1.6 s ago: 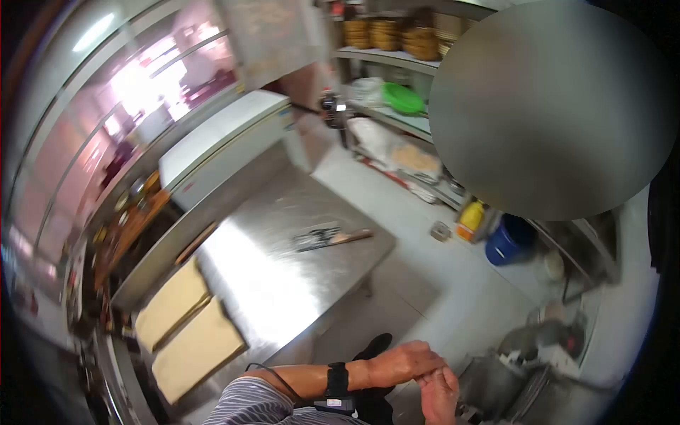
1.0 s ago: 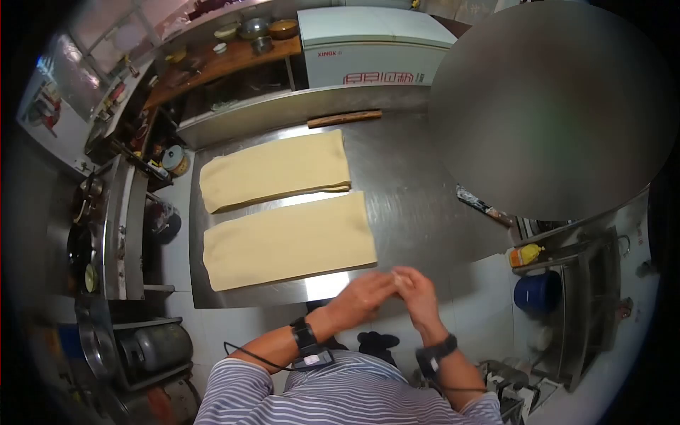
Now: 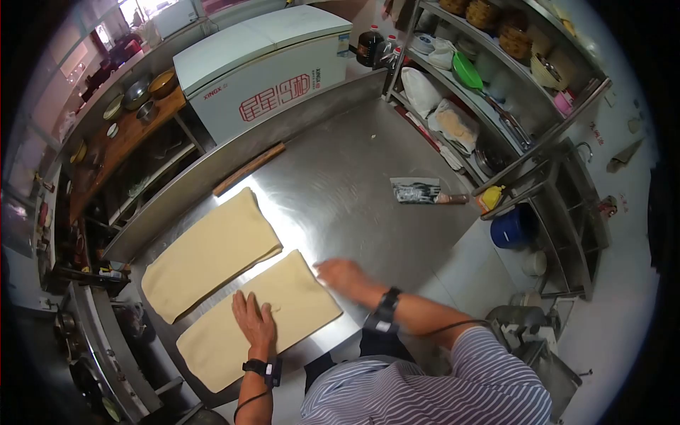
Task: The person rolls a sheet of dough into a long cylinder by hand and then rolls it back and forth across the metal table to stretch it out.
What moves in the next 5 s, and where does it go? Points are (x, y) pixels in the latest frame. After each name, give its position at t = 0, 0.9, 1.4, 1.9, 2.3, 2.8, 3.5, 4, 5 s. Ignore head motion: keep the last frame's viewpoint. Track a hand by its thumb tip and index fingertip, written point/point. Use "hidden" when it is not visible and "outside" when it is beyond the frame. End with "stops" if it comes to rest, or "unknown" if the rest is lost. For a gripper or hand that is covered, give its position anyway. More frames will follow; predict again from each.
pale yellow dough: (266, 319) (266, 319) (266, 319) (266, 319) (266, 319) (266, 319) (266, 319) (244, 332) (252, 330)
cleaver with wooden handle: (423, 192) (423, 192) (423, 192) (423, 192) (416, 188) (320, 163) (302, 156) stops
left hand: (265, 307)/(253, 295) (264, 305)/(251, 294) (264, 303)/(252, 293) (265, 303)/(251, 294) (264, 304)/(251, 295) (264, 303)/(251, 295) (263, 302)/(248, 294) (248, 304)/(239, 303) (263, 289)/(260, 295)
right hand: (320, 277)/(318, 272) (342, 218)/(340, 221) (298, 294)/(302, 294) (418, 235)/(418, 222) (445, 199)/(443, 186) (350, 159)/(347, 151) (279, 289)/(275, 264) (293, 309)/(287, 301) (265, 287)/(271, 284)

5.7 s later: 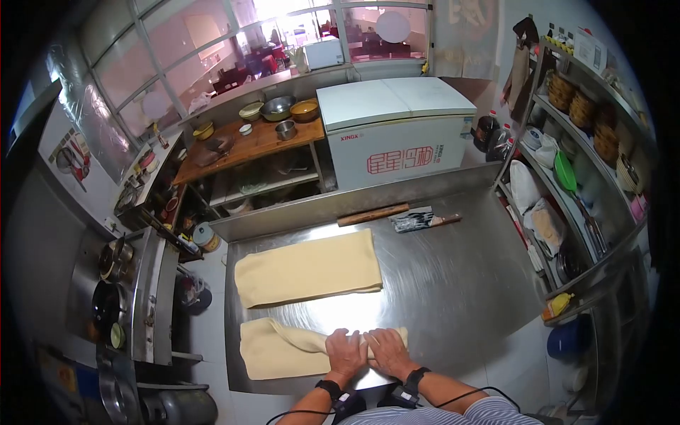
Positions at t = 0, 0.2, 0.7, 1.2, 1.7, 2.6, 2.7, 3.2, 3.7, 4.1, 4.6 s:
left hand: (363, 339)/(356, 340) (361, 317)/(357, 324) (365, 317)/(355, 323) (369, 312)/(364, 320) (359, 354)/(356, 353) (322, 341)/(312, 342) (318, 338)/(310, 342) (322, 309)/(313, 315) (305, 346)/(300, 351) (303, 307)/(299, 310) (288, 354)/(282, 353)
right hand: (367, 359)/(365, 336) (365, 337)/(366, 319) (372, 344)/(371, 323) (368, 326)/(374, 319) (357, 372)/(356, 355) (330, 372)/(333, 347) (319, 367)/(322, 343) (321, 334)/(331, 321) (305, 356)/(307, 348) (305, 325)/(313, 322) (284, 361)/(286, 351)

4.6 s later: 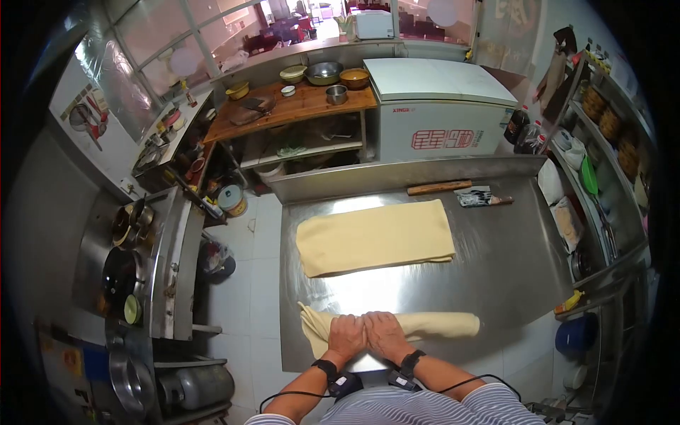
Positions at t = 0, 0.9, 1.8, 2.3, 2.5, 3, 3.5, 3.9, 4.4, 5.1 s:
pale yellow dough: (387, 327) (389, 321) (380, 320) (380, 309) (378, 323) (379, 305) (388, 316) (385, 307) (389, 312) (387, 306)
left hand: (366, 327)/(360, 326) (358, 320)/(353, 323) (355, 317)/(351, 319) (349, 296)/(344, 300) (318, 319)/(314, 310) (317, 290)/(320, 290) (315, 314)/(317, 311) (325, 292)/(325, 292) (328, 307)/(325, 313) (331, 283)/(329, 292)
right hand: (363, 334)/(367, 323) (356, 332)/(355, 314) (351, 325)/(354, 317) (348, 309)/(355, 304) (340, 345)/(342, 314) (336, 308)/(342, 289) (337, 339)/(346, 308) (336, 309)/(338, 290) (338, 332)/(337, 304) (331, 297)/(337, 280)

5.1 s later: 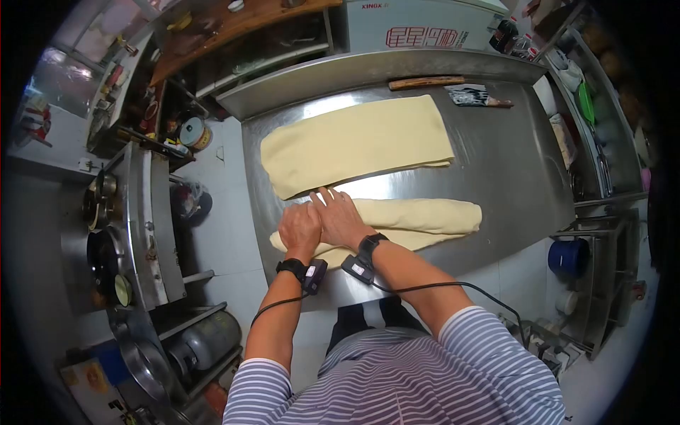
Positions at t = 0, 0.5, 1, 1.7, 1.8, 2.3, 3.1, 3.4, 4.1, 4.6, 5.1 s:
pale yellow dough: (380, 225) (386, 235) (382, 221) (374, 217) (376, 219) (389, 253) (392, 253) (382, 220) (396, 241) (385, 210) (404, 231)
left hand: (310, 205)/(309, 216) (344, 259)/(337, 245) (322, 213)/(321, 222) (346, 201)/(342, 208) (345, 198)/(340, 209) (381, 253)/(377, 248) (402, 252)/(399, 239) (390, 200)/(388, 202) (420, 231)/(417, 227) (409, 175)/(406, 178) (440, 219)/(436, 213)
right hand: (312, 221)/(316, 200) (346, 264)/(341, 253) (335, 226)/(338, 207) (346, 211)/(350, 206) (344, 204)/(349, 194) (380, 265)/(379, 258) (407, 265)/(402, 256) (391, 213)/(390, 207) (419, 242)/(420, 234) (404, 188)/(408, 180) (441, 224)/(440, 218)

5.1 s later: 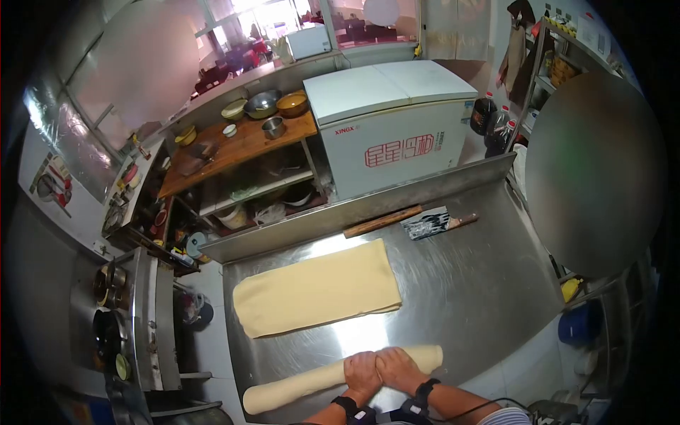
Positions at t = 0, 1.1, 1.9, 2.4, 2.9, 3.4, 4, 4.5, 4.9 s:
pale yellow dough: (343, 374) (352, 353) (352, 366) (345, 353) (355, 358) (352, 349) (359, 345) (339, 350) (346, 363)
left hand: (381, 362)/(378, 357) (389, 324)/(386, 326) (409, 350)/(408, 347) (405, 308)/(400, 315) (418, 341)/(413, 332) (415, 308)/(410, 315) (415, 315)/(410, 313) (411, 306)/(408, 302) (432, 347)/(420, 348)
right hand: (381, 367)/(380, 362) (390, 332)/(394, 329) (410, 358)/(411, 352) (406, 318)/(408, 312) (420, 348)/(418, 333) (415, 323)/(418, 307) (432, 305)/(434, 298) (408, 293)/(410, 304) (439, 362)/(430, 345)

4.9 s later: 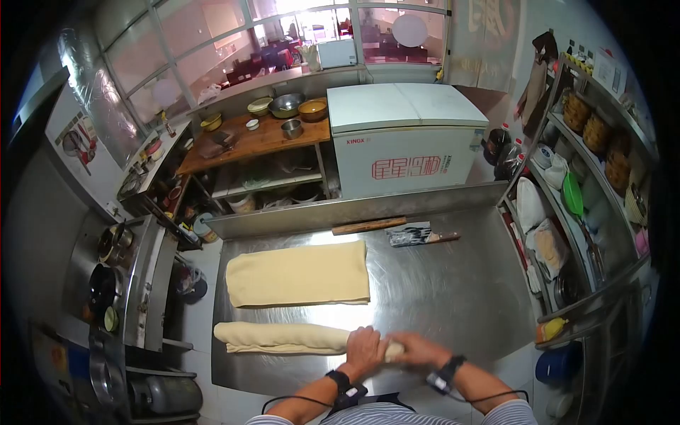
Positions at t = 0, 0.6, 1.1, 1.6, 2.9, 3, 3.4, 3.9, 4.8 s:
pale yellow dough: (308, 339) (314, 328) (304, 338) (300, 333) (391, 357) (393, 358) (394, 355) (387, 342) (387, 352)
left hand: (388, 342)/(377, 341) (389, 301)/(385, 308) (388, 342)/(383, 340) (392, 308)/(385, 307) (377, 360)/(362, 335) (381, 353)/(373, 341) (378, 354)/(374, 348) (370, 327)/(365, 334) (356, 353)/(353, 352)
right hand: (391, 357)/(387, 341) (388, 316)/(391, 313) (378, 355)/(378, 340) (388, 331)/(387, 307) (421, 359)/(421, 326) (388, 369)/(386, 338) (379, 358)/(378, 353) (372, 337)/(377, 335) (359, 358)/(359, 353)

